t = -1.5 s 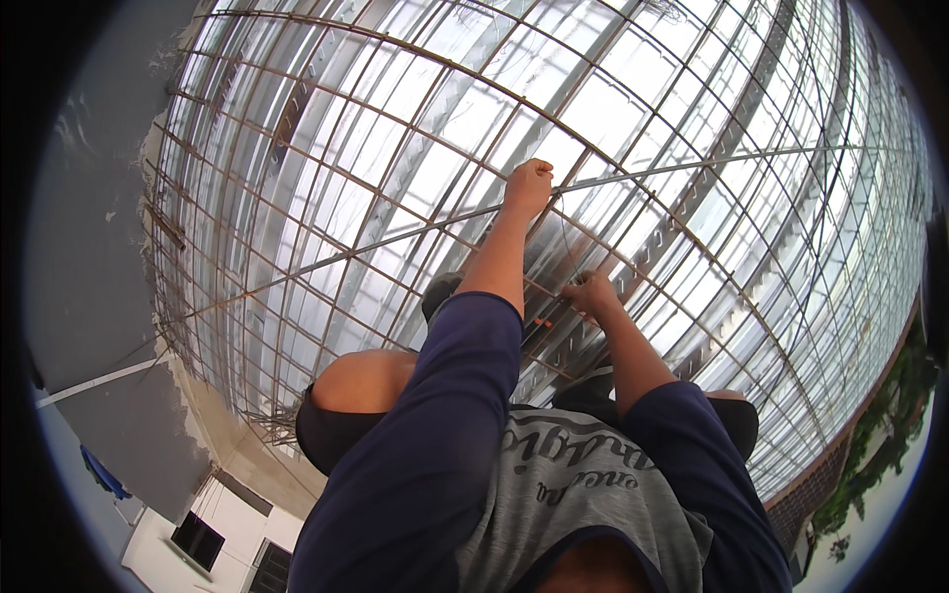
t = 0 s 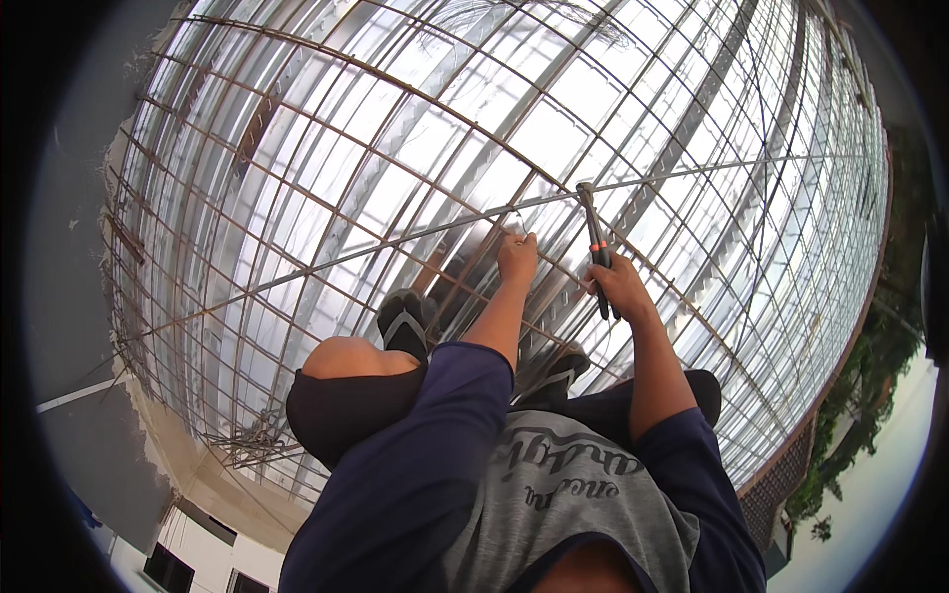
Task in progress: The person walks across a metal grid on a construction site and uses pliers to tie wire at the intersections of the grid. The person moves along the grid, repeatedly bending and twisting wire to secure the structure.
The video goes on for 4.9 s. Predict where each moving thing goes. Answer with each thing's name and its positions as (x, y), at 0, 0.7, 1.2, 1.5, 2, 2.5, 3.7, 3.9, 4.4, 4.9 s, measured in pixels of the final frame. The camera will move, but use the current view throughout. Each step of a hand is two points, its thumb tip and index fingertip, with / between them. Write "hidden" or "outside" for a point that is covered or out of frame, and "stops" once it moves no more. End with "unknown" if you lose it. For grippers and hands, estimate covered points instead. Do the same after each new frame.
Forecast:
dark metal pliers with orange marks: (596, 245) (566, 219) (565, 223) (561, 232) (532, 258) (558, 239) (565, 238) (569, 230) (549, 253) (571, 231)
left hand: (529, 236)/(517, 237) (544, 233)/(551, 237) (545, 232)/(552, 237) (543, 234)/(551, 237) (521, 221)/(541, 232) (556, 221)/(559, 225) (556, 218)/(566, 225) (562, 215)/(574, 218) (550, 223)/(559, 237) (560, 213)/(572, 221)
right hand: (596, 273)/(591, 265) (589, 236)/(583, 228) (579, 245)/(579, 241) (576, 248)/(578, 242) (528, 262)/(528, 270) (588, 267)/(595, 259) (586, 269)/(596, 240) (607, 240)/(609, 237) (552, 277)/(548, 288) (608, 250)/(612, 246)

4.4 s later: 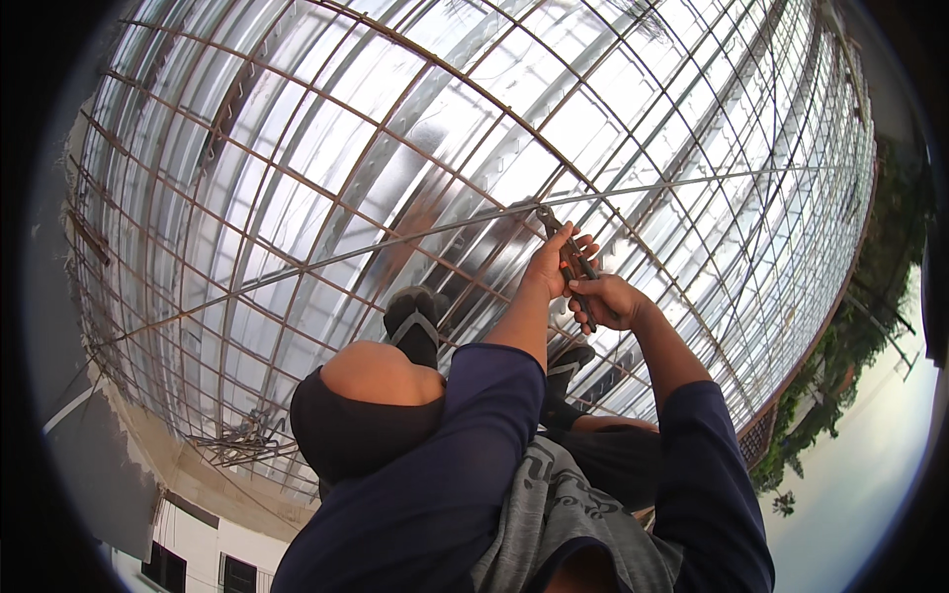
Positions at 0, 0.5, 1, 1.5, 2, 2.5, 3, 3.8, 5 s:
dark metal pliers with orange marks: (569, 256) (589, 232) (572, 256) (585, 243) (569, 255) (581, 242) (574, 257) stops
left hand: (567, 222)/(574, 235) (574, 208)/(586, 217) (558, 222)/(575, 236) (574, 213)/(584, 225) (559, 221)/(577, 233) (574, 210)/(584, 224) (568, 220)/(573, 234) (568, 216)/(574, 228) (574, 220)/(576, 227)
right hand: (575, 284)/(567, 293) (626, 252)/(629, 248) (580, 297)/(589, 304) (611, 273)/(621, 254) (571, 291)/(581, 299) (607, 274)/(612, 269) (578, 296)/(584, 293) (588, 284)/(595, 293) (593, 282)/(590, 299)

